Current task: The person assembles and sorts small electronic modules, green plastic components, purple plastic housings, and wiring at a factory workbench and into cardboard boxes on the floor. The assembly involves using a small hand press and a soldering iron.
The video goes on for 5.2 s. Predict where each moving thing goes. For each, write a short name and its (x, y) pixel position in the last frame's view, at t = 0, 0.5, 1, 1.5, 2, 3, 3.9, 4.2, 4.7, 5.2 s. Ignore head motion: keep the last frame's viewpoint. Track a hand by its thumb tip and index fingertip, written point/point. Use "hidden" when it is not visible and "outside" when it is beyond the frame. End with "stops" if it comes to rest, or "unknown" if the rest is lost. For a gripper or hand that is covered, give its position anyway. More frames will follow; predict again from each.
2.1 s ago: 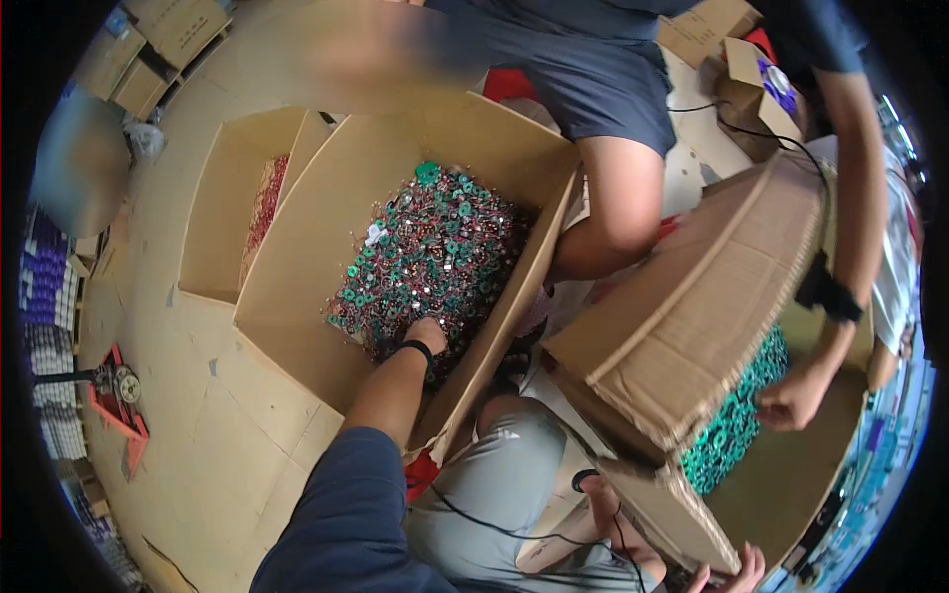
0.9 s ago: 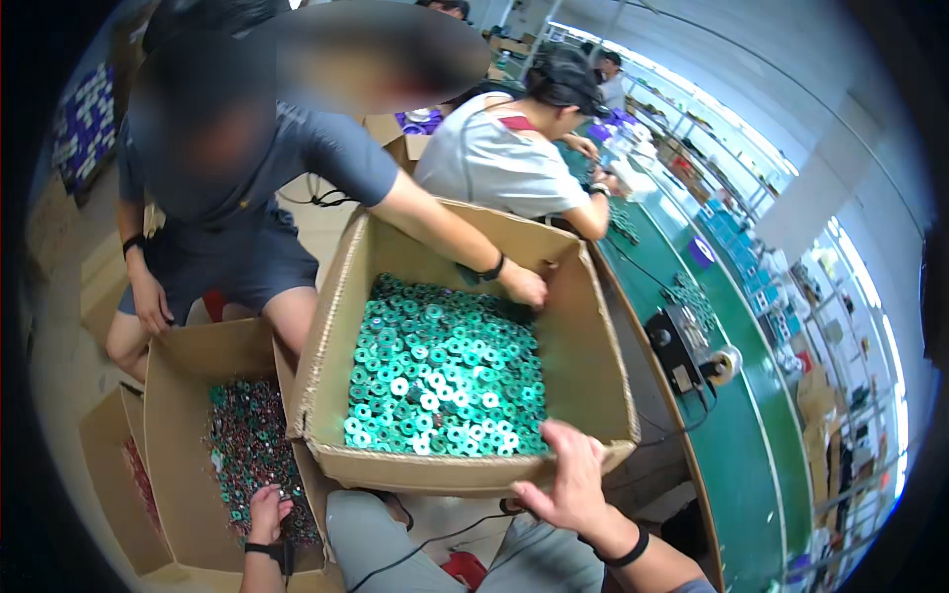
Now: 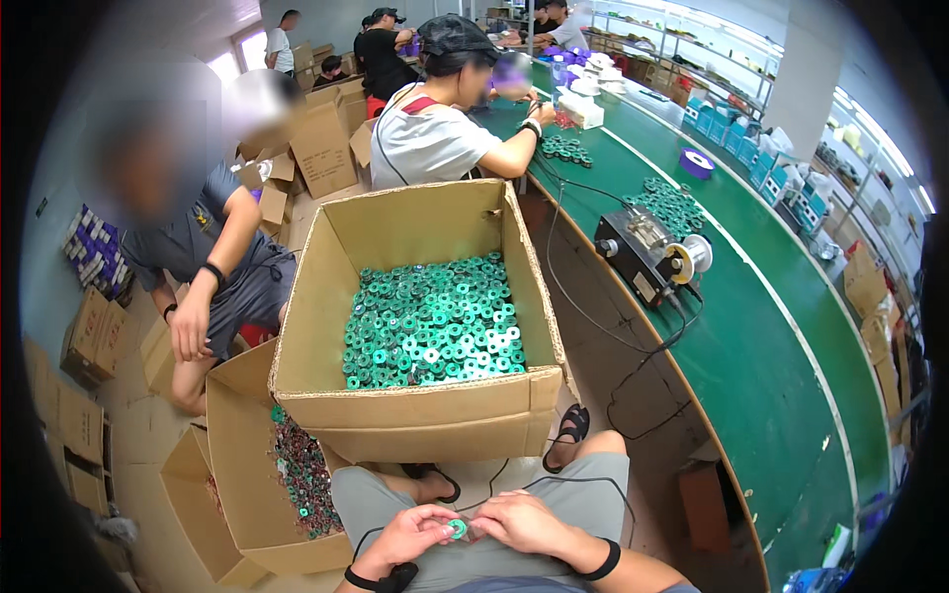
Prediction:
green ring-shaped coil module: (458, 528) (447, 521) (438, 512) (422, 510) (452, 521) (456, 516) (447, 530) (444, 522) (461, 534) (459, 534)
short red lead wire: hidden hidden (455, 510) (441, 516) hidden hidden hidden hidden hidden (472, 544)
left hand: (452, 529)/(456, 516) (445, 521)/(452, 506) (443, 523)/(445, 499) (437, 523)/(431, 500) (458, 535)/(462, 509) (461, 528)/(461, 509) (454, 539)/(453, 523) (455, 532)/(451, 514) (467, 543)/(464, 522) (467, 549)/(465, 523)
right hand: (475, 528)/(475, 519) (474, 522)/(483, 520) (462, 514)/(470, 521) (454, 522)/(459, 525) (467, 518)/(469, 526) (483, 516)/(481, 527) (477, 533)/(470, 541) (474, 520)/(470, 530) (483, 529)/(478, 538) (485, 541)/(481, 550)

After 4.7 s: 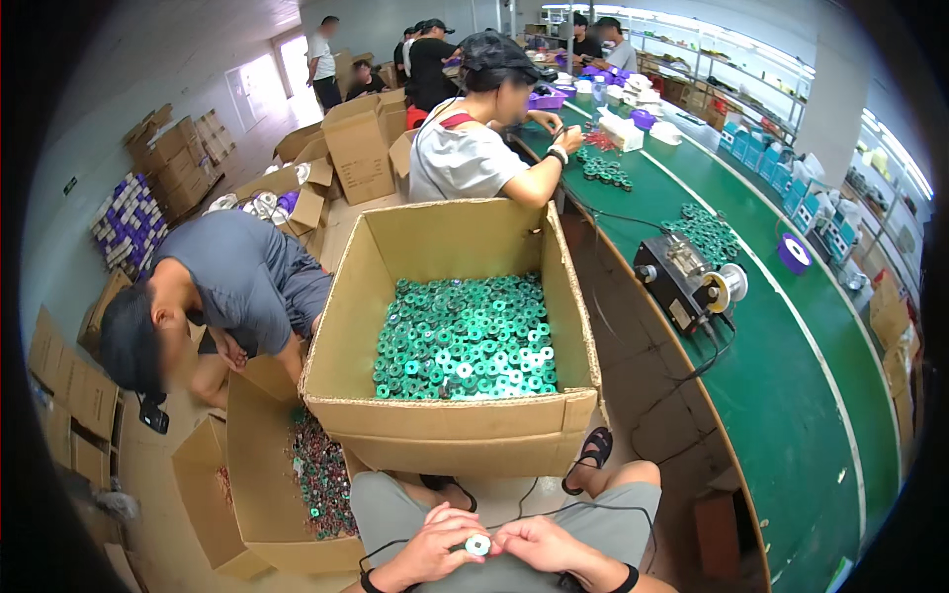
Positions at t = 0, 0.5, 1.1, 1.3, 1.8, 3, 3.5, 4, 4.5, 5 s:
green ring-shaped coil module: (477, 546) (476, 546) (475, 556) (479, 554) (483, 553) (480, 541) (499, 544) (502, 541) (487, 539) (498, 542)
short red lead wire: hidden (488, 556) (490, 562) (491, 565) hidden hidden hidden hidden hidden (517, 538)
left hand: (482, 555)/(482, 534) (482, 560)/(483, 535) (482, 572)/(483, 545) (486, 571)/(489, 545) (493, 568)/(493, 543) (490, 554)/(490, 539) (501, 554)/(502, 537) (503, 550)/(506, 534) (497, 550)/(498, 531) (505, 556)/(505, 534)
right hand: (500, 542)/(493, 551) (502, 554)/(496, 563) (502, 570)/(498, 577) (511, 566)/(505, 573) (520, 556)/(517, 564) (516, 551)/(508, 557) (524, 546)/(516, 554) (518, 544)/(514, 550) (519, 546)/(513, 553) (532, 546)/(527, 554)

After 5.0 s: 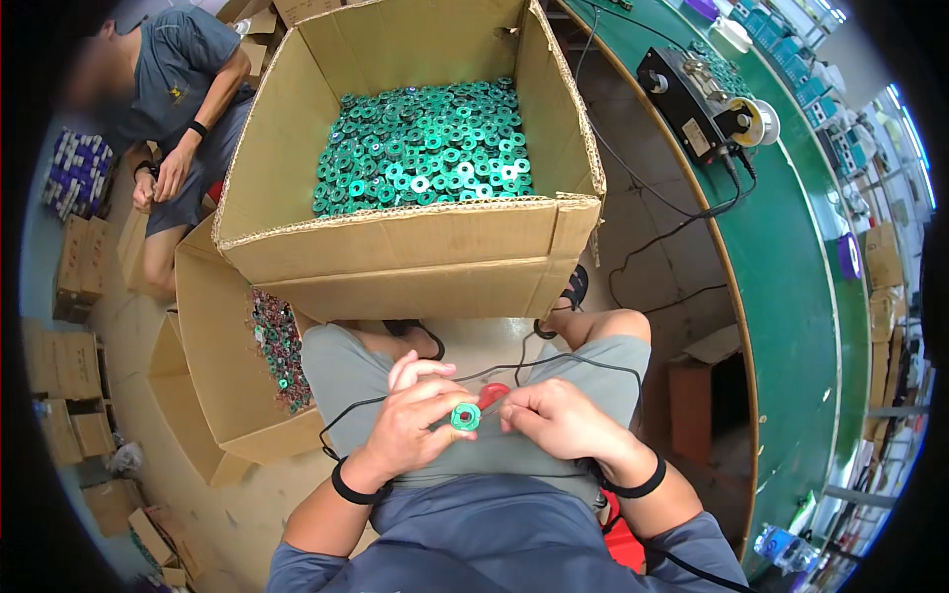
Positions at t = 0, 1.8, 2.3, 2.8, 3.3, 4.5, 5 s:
short red lead wire: (489, 411) hidden hidden (498, 412) (484, 436) (477, 409) (482, 423)
left hand: (475, 436)/(474, 406) (461, 423)/(464, 398) (490, 429)/(488, 397) (484, 440)/(479, 404) (477, 440)/(475, 405) (460, 438)/(458, 402) (470, 436)/(466, 405)
right hand: (509, 423)/(503, 433) (483, 416)/(485, 424) (513, 424)/(509, 427) (514, 427)/(512, 431) (511, 433)/(507, 438) (508, 417)/(501, 420) (514, 430)/(507, 432)

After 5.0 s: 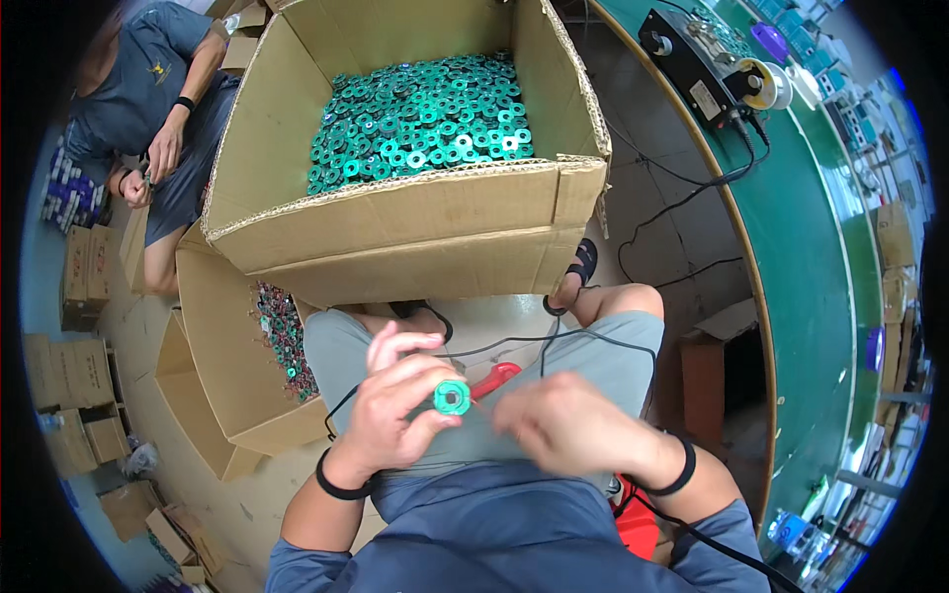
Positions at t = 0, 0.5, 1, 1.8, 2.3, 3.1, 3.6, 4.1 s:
green ring-shaped coil module: (451, 397) (460, 399) (388, 354) (253, 355) (232, 176) hidden hidden hidden
short red lead wire: (482, 411) (489, 390) (477, 407) (422, 108) (448, 89) hidden hidden hidden
left hand: (470, 425)/(464, 392) (468, 414)/(457, 383) (405, 371)/(396, 338) (262, 356)/(256, 345) (230, 203)/(236, 161) (433, 110)/(429, 99) (440, 99)/(444, 87) (383, 447)/(395, 463)
right hand: (515, 418)/(508, 420) (520, 407)/(514, 409) (516, 421)/(502, 420) (435, 116)/(435, 120) (459, 103)/(454, 104) (675, 282)/(661, 287) (566, 318)/(566, 295) (429, 440)/(414, 397)

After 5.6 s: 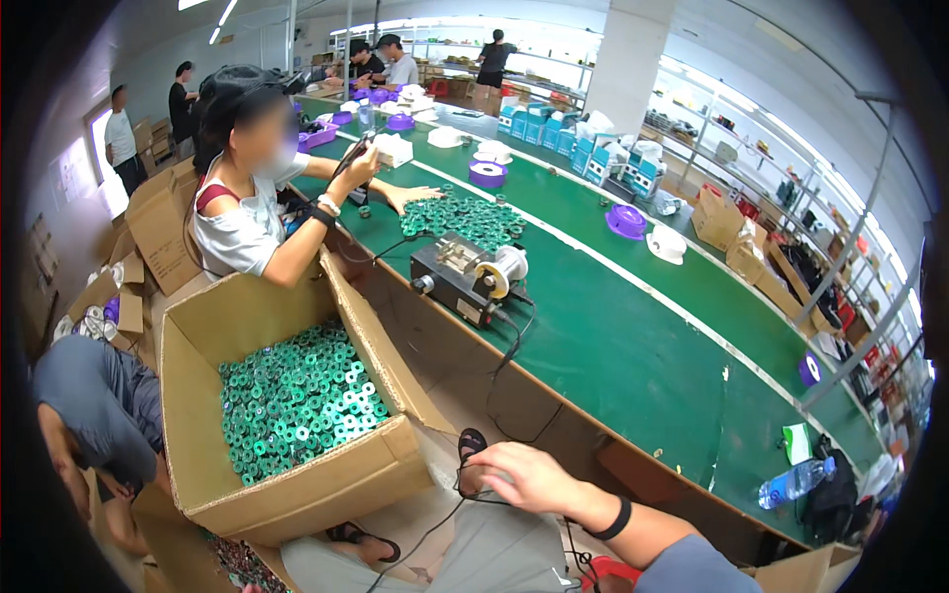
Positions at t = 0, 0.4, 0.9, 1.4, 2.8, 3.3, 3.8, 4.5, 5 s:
green coil module with wire leads: hidden (617, 207) (617, 207) (617, 207) (545, 156) (401, 203) (402, 190) stops
small bunch of wired green modules: hidden hidden hidden (504, 147) (504, 147) (504, 147) (504, 147) (527, 155) (527, 157)
left hand: outside/(252, 587) (250, 583)/(241, 537) (280, 464)/(288, 425) (325, 388)/(325, 386) (439, 251)/(437, 262) (347, 375)/(341, 374) (322, 380)/(318, 380) (383, 369)/(335, 367) (381, 373)/(333, 366)
right hand: (487, 480)/(476, 462) (630, 374)/(625, 347) (685, 152)/(681, 139) (622, 193)/(627, 188) (544, 160)/(543, 156) (406, 203)/(401, 197) (530, 149)/(525, 142) (530, 173)/(531, 164) (533, 174)/(527, 167)

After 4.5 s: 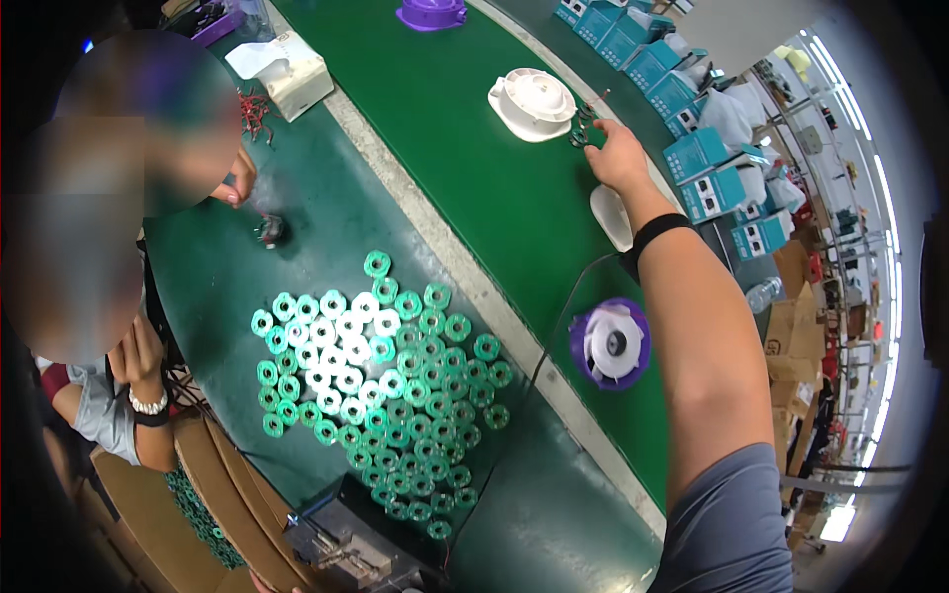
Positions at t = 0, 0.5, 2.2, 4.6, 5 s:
small bunch of wired green modules: (586, 129) (583, 119) (146, 497) hidden hidden
left hand: (293, 592)/(250, 574) (292, 591)/(248, 577) outside (255, 542)/(258, 542) (229, 544)/(232, 546)

